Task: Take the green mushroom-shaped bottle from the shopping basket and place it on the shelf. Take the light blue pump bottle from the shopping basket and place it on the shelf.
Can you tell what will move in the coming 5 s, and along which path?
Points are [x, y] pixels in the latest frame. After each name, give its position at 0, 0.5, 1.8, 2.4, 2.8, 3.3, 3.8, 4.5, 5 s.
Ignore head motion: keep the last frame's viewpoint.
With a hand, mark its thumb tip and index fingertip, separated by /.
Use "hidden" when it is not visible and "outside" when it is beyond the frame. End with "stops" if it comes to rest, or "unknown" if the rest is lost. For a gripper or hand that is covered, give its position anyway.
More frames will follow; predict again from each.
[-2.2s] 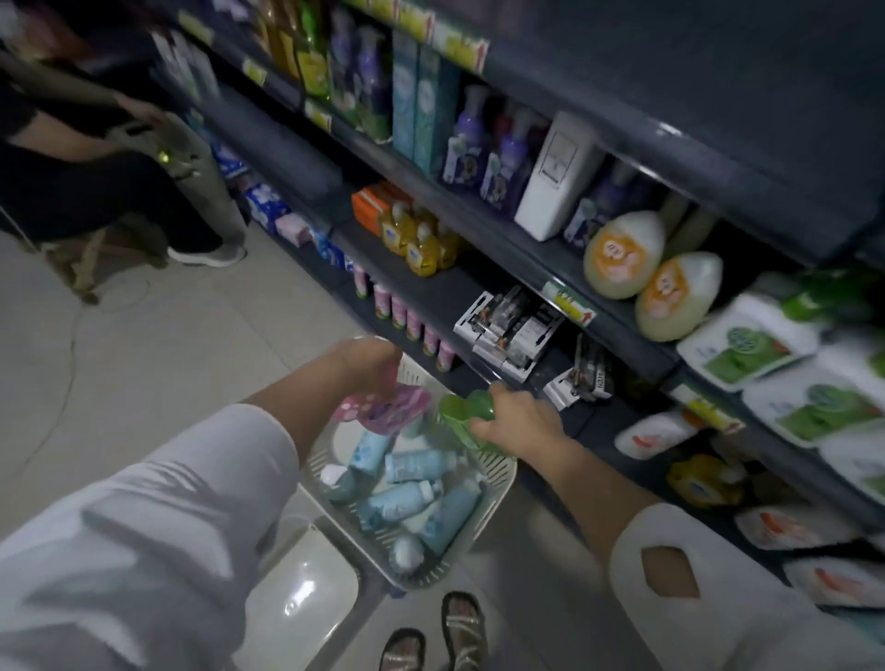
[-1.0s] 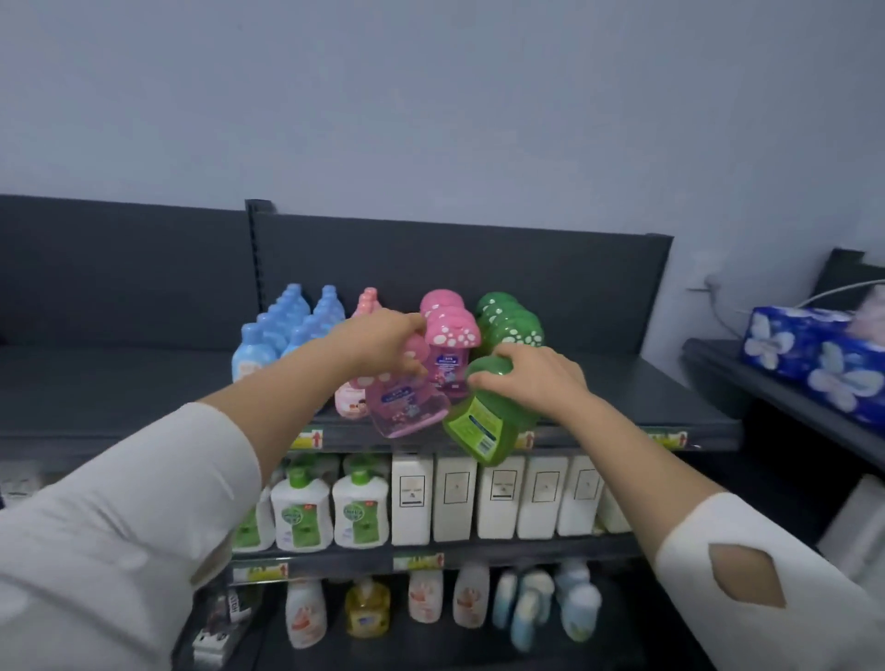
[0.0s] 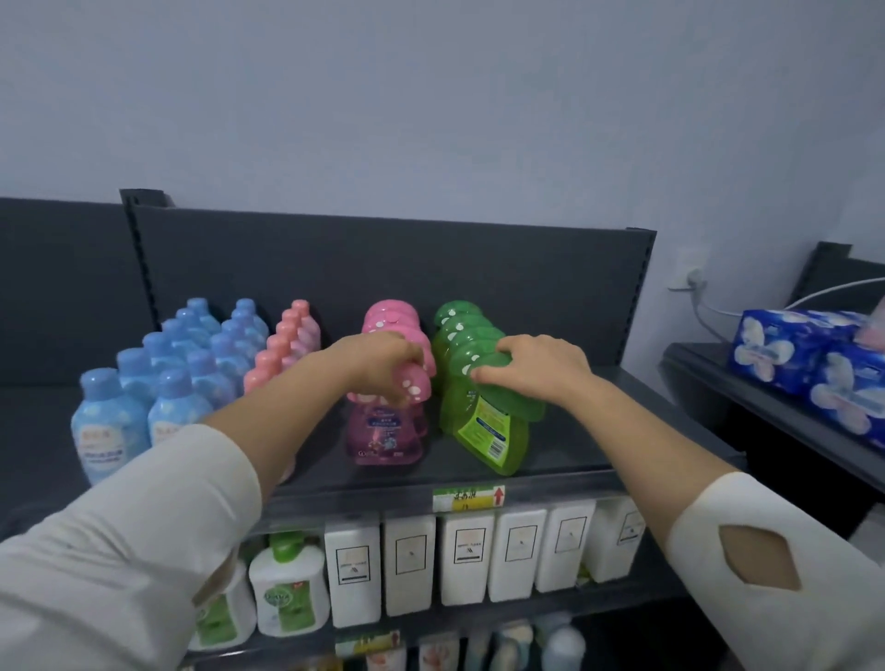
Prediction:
pink mushroom-shaped bottle: [387, 419] [415, 429] [420, 412] [420, 412] [403, 418] [398, 420] [384, 401] stops
left hand: [404, 397]/[423, 362] [448, 387]/[450, 346] [490, 389]/[485, 350] [425, 364]/[422, 345] [429, 395]/[430, 365] [430, 385]/[434, 359] [374, 352]/[371, 342] outside unknown
right hand: [468, 369]/[495, 370] [497, 367]/[522, 380] [507, 391]/[510, 363] [493, 345]/[496, 329] [453, 364]/[471, 339] [459, 358]/[477, 341] [429, 348]/[428, 334] outside outside

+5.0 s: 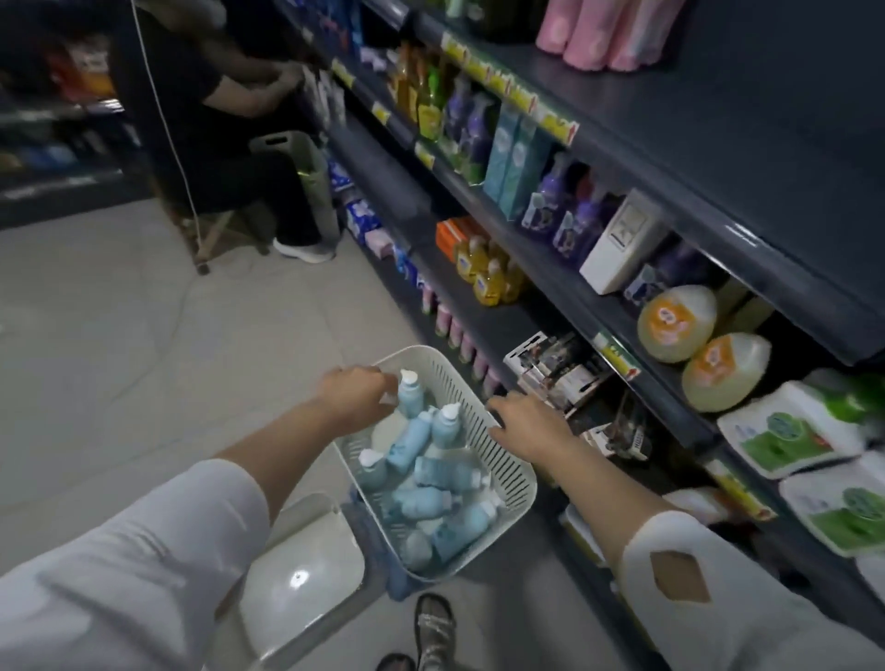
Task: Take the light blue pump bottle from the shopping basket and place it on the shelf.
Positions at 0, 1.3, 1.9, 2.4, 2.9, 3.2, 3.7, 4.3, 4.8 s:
light blue pump bottle: [372, 469] [385, 447] [583, 396] outside hidden hidden hidden hidden hidden
light blue pump bottle: [447, 426] [447, 428] [675, 416] outside hidden hidden hidden hidden hidden
left hand: [396, 400]/[398, 386] [390, 421]/[388, 416] [645, 351]/[653, 330] outside unknown
right hand: [488, 426]/[486, 405] [458, 421]/[469, 408] [716, 368]/[747, 395] unknown

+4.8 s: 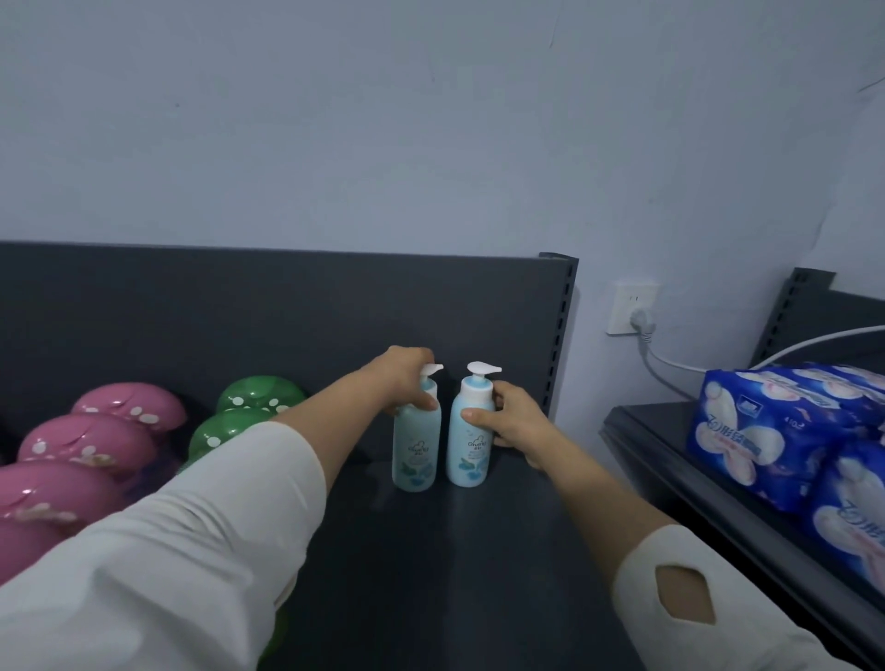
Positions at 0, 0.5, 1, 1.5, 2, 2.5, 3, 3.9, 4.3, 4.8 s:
light blue pump bottle: [416, 437] [421, 401] stops
left hand: [436, 405]/[430, 375] [383, 386]/[372, 374] outside unknown
right hand: [462, 411]/[471, 392] [475, 440]/[489, 419] [222, 598]/[265, 541] unknown

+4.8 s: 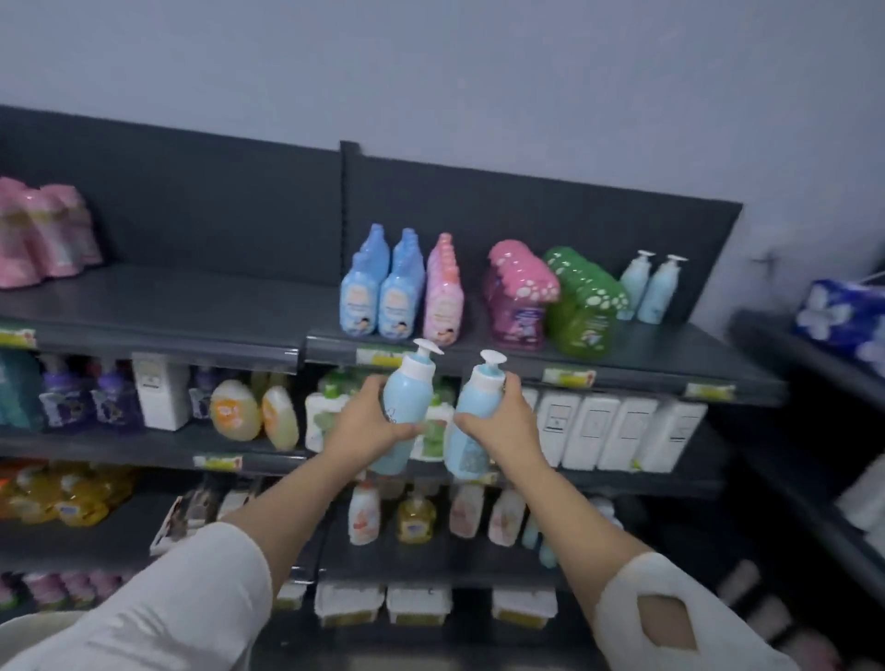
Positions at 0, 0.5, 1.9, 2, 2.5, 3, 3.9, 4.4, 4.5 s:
light blue pump bottle: [404, 408] [613, 331] [639, 299] stops
light blue pump bottle: [474, 419] [691, 362] [687, 302] stops
left hand: [425, 423]/[395, 382] [633, 351]/[607, 309] [657, 312]/[628, 291] [654, 318]/[629, 293] [652, 321]/[629, 302] [651, 319]/[629, 297] [653, 323]/[622, 296] [651, 364]/[639, 348] [616, 371]/[603, 354]
right hand: [454, 413]/[488, 381] [668, 352]/[713, 326] [675, 303]/[685, 280] [670, 305]/[686, 282] [674, 317]/[684, 296] [665, 318]/[677, 302] [682, 324]/[698, 308] [662, 358]/[659, 342] [640, 368]/[636, 352]

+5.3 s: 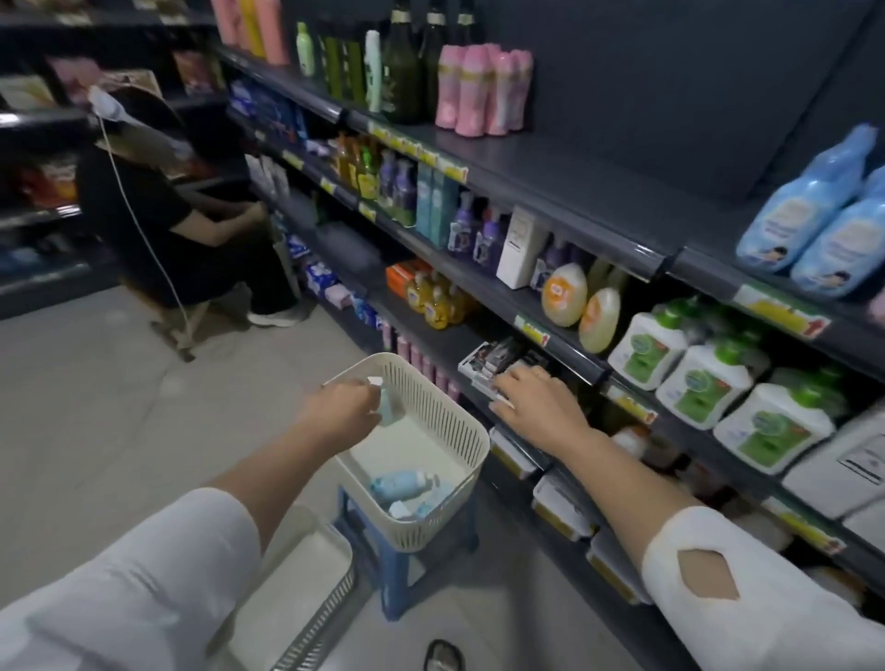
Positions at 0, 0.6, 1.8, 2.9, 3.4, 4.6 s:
light blue pump bottle: [380, 401] [380, 401] [385, 400] [771, 330] outside outside
light blue pump bottle: [400, 486] [400, 486] [406, 476] outside outside outside
left hand: [379, 407]/[375, 398] [366, 413]/[364, 404] [396, 401]/[383, 396] [811, 345]/[797, 282] outside outside
right hand: [490, 397]/[491, 380] [423, 434]/[429, 427] [401, 458]/[423, 462] outside unknown

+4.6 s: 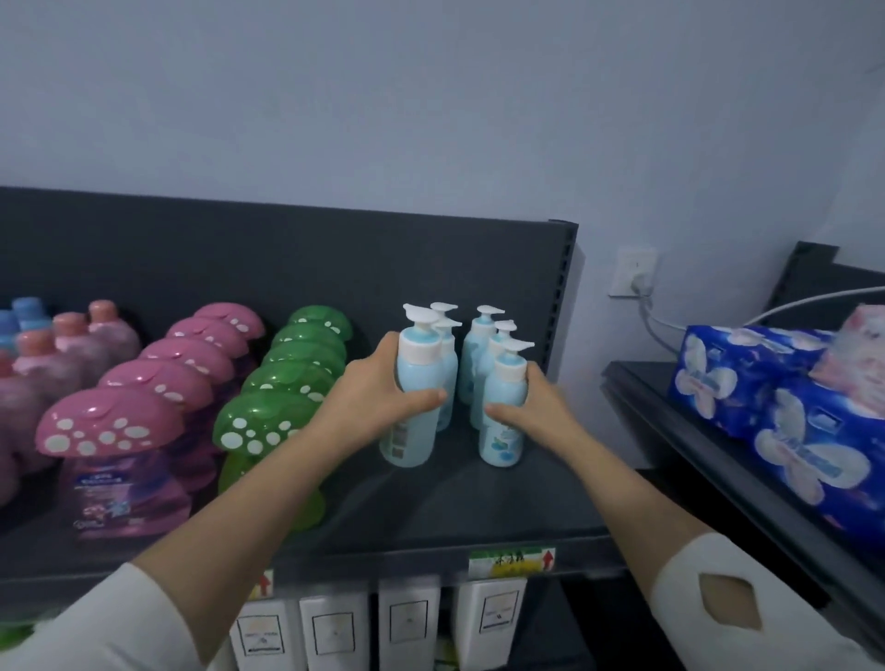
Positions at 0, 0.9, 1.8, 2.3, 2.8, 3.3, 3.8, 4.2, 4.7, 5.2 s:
light blue pump bottle: [415, 392] [440, 410] [432, 415] [440, 408] [437, 403] [443, 403] [443, 399] [440, 405] [440, 405] hidden
left hand: [445, 391]/[418, 357] [468, 405]/[434, 373] [430, 437]/[422, 392] [446, 435]/[427, 390] [453, 428]/[424, 389] [452, 430]/[428, 391] [450, 429]/[425, 387] [395, 477]/[385, 459] outside unknown
right hand: [487, 405]/[508, 372] [498, 419]/[526, 386] [432, 396]/[421, 371] [428, 388]/[427, 361] [425, 385]/[441, 355] [512, 400]/[537, 388] [485, 437]/[518, 414] [457, 457]/[483, 433] outside outside

